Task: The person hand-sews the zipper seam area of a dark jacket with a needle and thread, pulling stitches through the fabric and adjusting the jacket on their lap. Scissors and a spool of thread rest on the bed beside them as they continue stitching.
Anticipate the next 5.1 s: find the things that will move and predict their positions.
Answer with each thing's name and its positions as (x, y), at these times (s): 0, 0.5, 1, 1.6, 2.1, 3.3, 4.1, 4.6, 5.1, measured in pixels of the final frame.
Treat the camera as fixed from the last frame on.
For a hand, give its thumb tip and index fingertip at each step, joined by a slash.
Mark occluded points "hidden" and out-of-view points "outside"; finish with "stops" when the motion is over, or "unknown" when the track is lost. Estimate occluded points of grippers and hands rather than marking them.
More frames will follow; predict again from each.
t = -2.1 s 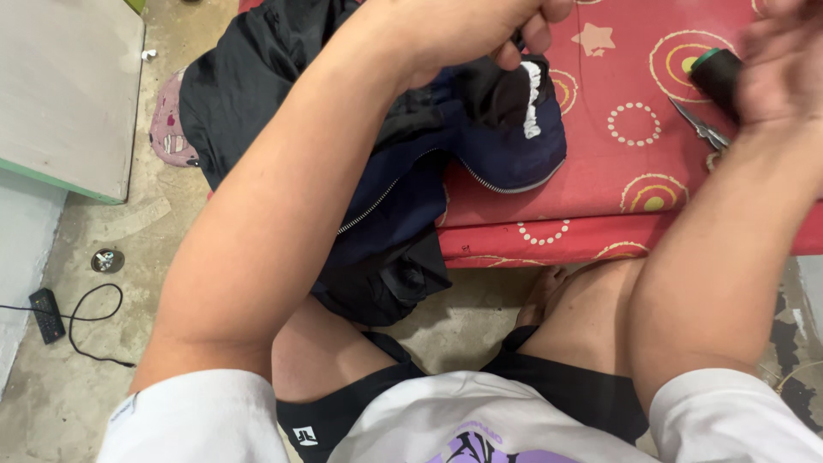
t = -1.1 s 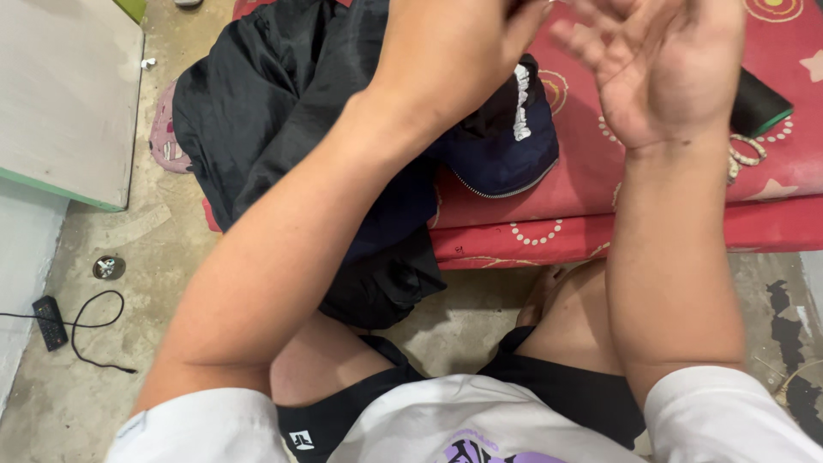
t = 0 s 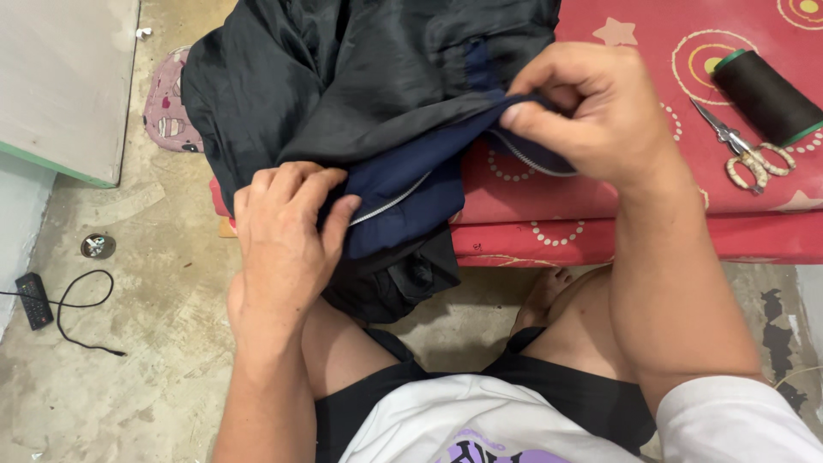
dark navy zippered jacket: (366, 122) (369, 113) (385, 113) (380, 113) (374, 118) (369, 115) (361, 115) (362, 112) (369, 115)
sewing needle with black thread: hidden hidden hidden hidden hidden hidden hidden (546, 103) (562, 109)
left hand: (351, 201)/(336, 175) (151, 58)/(157, 48) (304, 103)/(304, 96) (472, 129)/(446, 86) (497, 112)/(494, 96) (512, 113)/(510, 97) (512, 131)/(504, 74) (507, 134)/(509, 92) (509, 109)/(505, 96)
right hand: (512, 114)/(522, 104) (546, 105)/(559, 95) (520, 116)/(534, 104) (525, 111)/(540, 97) (526, 119)/(543, 98) (538, 88)/(546, 102) (557, 68)/(561, 86) (563, 66)/(573, 89) (572, 110)/(575, 106)

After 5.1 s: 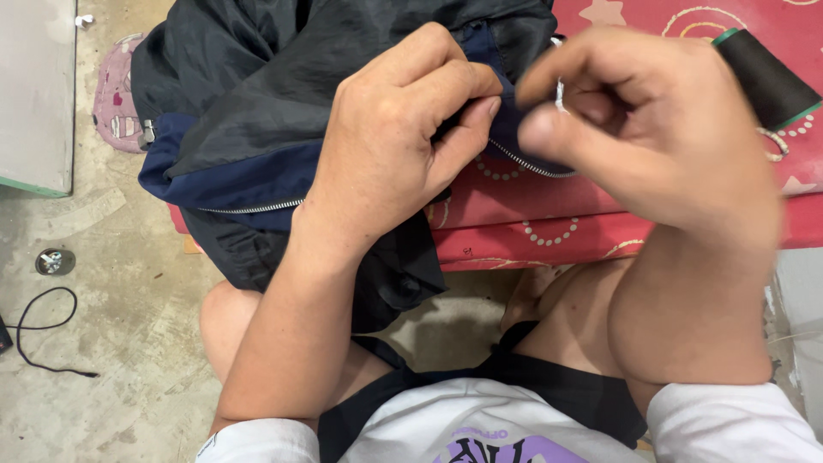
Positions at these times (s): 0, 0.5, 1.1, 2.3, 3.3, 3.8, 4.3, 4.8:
sewing needle with black thread: (552, 102) (570, 108) (488, 139) (500, 99) stops
right hand: (562, 102)/(564, 98) (578, 116)/(566, 93) (524, 151)/(518, 144) (514, 112)/(508, 115) (516, 109)/(508, 112) (514, 102)/(506, 104) (515, 107)/(510, 109) (517, 107)/(510, 109)

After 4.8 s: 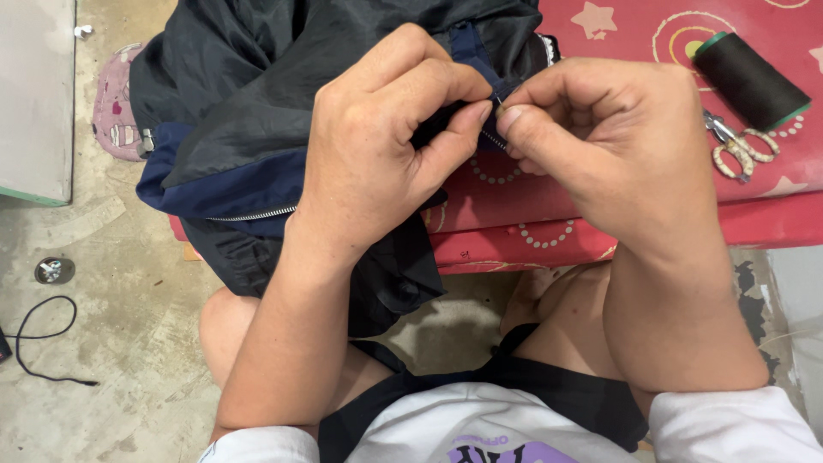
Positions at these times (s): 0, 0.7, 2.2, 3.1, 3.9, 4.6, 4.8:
sewing needle with black thread: (499, 99) (498, 98) (488, 77) (423, 45) (438, 81) (451, 111) (458, 99)
left hand: (483, 108)/(476, 92) (485, 104)/(477, 89) (473, 89)/(477, 92) (383, 12)/(397, 42) (430, 95)/(447, 69) (428, 92)/(421, 102) (439, 64)/(434, 83)
right hand: (514, 111)/(506, 113) (509, 106)/(505, 108) (501, 93)/(559, 77) (485, 117)/(521, 67) (505, 110)/(502, 101) (492, 149)/(480, 108) (496, 141)/(493, 104)

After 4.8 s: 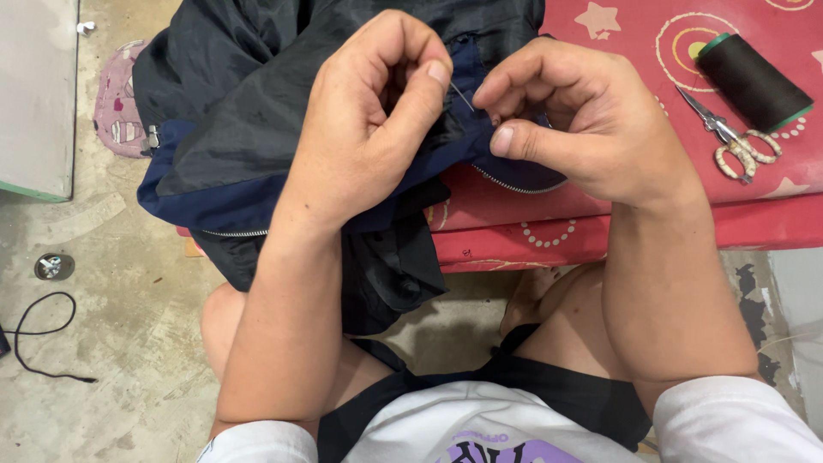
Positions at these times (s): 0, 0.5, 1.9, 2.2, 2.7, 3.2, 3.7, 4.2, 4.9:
sewing needle with black thread: (462, 96) (402, 49) hidden hidden hidden hidden hidden hidden hidden
left hand: (443, 62)/(437, 81) (368, 4)/(385, 38) (434, 122)/(426, 88) (437, 123)/(393, 124) (433, 102)/(388, 110) (418, 89)/(375, 105) outside/(275, 58) (271, 44)/(236, 34) (422, 101)/(413, 115)
right hand: (499, 139)/(496, 102) (501, 136)/(497, 106) (512, 109)/(515, 120) (566, 69)/(552, 111) (658, 37)/(631, 81) unknown

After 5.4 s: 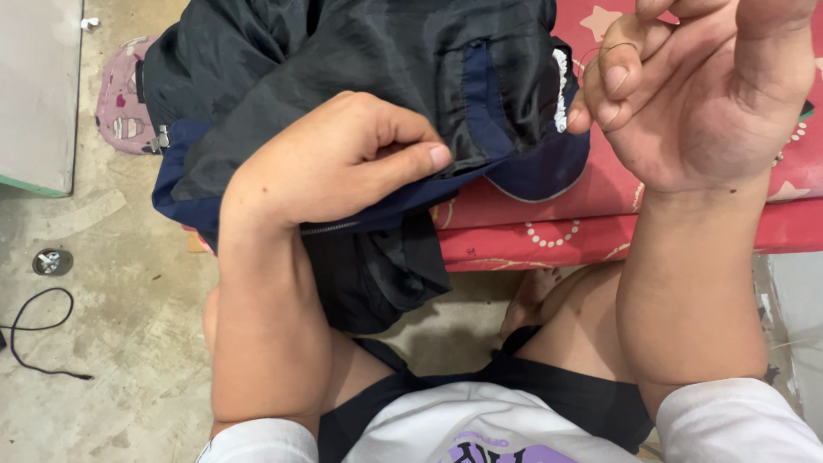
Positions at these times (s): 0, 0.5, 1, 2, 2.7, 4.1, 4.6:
left hand: (440, 159)/(434, 166) (411, 61)/(333, 105) (285, 17)/(231, 75) (396, 84)/(374, 126) (229, 38)/(177, 93) (113, 52)/(91, 72) (65, 55)/(58, 70)
right hand: outside/(665, 38) outside/(649, 34) (629, 60)/(578, 81) (627, 31)/(563, 74) (625, 27)/(564, 76) outside/(613, 58) (667, 8)/(595, 69)

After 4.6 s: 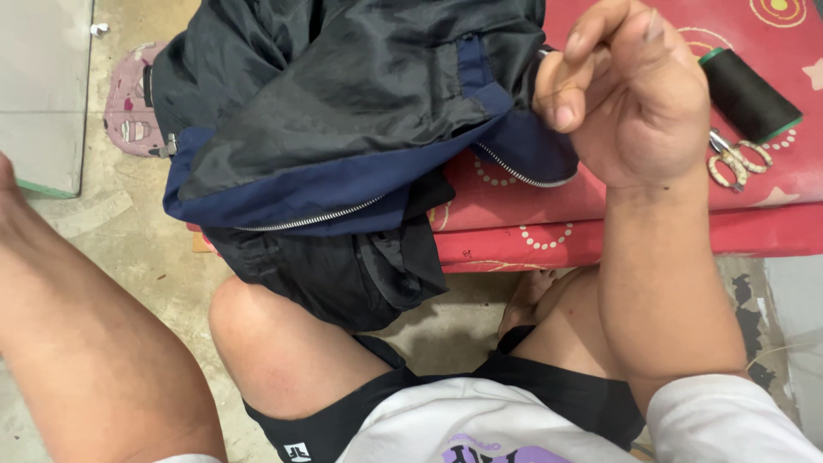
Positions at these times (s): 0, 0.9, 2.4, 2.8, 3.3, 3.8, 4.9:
left hand: (77, 61)/(70, 75) (477, 127)/(467, 121) (372, 89)/(365, 96) (356, 83)/(348, 83) (299, 44)/(295, 53) (254, 49)/(252, 60) (417, 139)/(419, 70)
right hand: (660, 17)/(591, 76) (642, 27)/(583, 82) (638, 30)/(582, 81) (586, 49)/(570, 61) (506, 168)/(497, 148) (517, 149)/(509, 144) (514, 150)/(508, 140)

